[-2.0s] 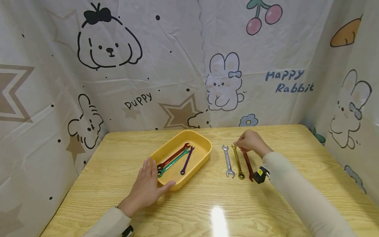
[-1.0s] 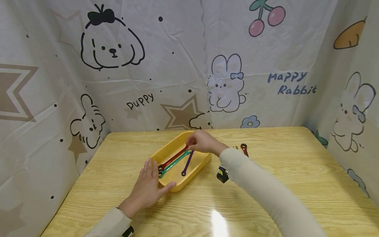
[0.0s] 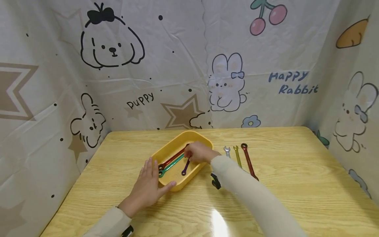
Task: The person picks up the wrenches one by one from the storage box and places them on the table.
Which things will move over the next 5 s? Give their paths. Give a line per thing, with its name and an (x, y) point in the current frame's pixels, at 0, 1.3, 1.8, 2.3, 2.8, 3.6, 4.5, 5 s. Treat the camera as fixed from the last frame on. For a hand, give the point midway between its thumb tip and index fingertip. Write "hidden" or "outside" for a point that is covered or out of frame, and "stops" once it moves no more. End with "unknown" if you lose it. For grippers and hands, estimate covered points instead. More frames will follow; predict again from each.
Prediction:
small purple wrench: (188, 163) (189, 163) (190, 164) (189, 164) (182, 155) (205, 133) (256, 155) (258, 159)
right hand: (188, 157) (190, 162) (191, 162) (189, 163) (183, 156) (203, 133) (252, 149) (254, 155)

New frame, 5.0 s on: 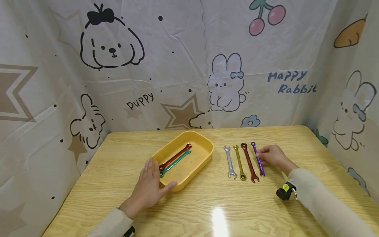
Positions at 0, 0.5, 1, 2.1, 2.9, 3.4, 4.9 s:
right hand: (254, 154) (255, 157) (255, 159) (256, 159) (235, 139) (199, 139) (176, 162)

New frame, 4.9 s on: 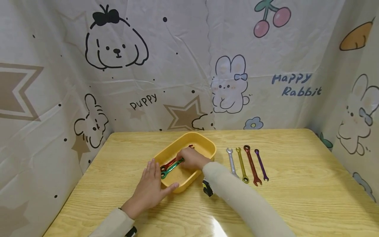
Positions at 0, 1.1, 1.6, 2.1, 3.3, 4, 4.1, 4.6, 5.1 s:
green wrench: (176, 164) (179, 169) (179, 169) (180, 169) (184, 148) (232, 131) (240, 132) (261, 144) (269, 154)
right hand: (178, 163) (181, 167) (181, 168) (181, 168) (185, 147) (231, 132) (239, 133) (258, 142) (265, 151)

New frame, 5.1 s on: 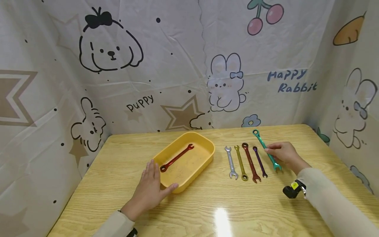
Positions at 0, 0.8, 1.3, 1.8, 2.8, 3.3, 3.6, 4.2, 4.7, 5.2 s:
green wrench: (267, 151) (270, 159) stops
right hand: (263, 147) (266, 156) (267, 160) (267, 161) (268, 160) (240, 139) (217, 134) (187, 136) (177, 145) (172, 153)

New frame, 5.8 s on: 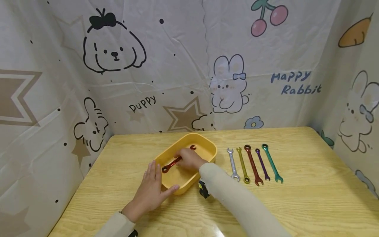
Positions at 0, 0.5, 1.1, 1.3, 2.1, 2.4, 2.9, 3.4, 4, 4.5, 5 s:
red wrench: (179, 159) (181, 161) (183, 163) (184, 163) (184, 164) (185, 164) (182, 154) (187, 137) (219, 130) (258, 137) (283, 156)
right hand: (176, 160) (178, 162) (181, 163) (181, 163) (182, 164) (181, 165) (179, 154) (184, 135) (214, 126) (253, 132) (277, 149)

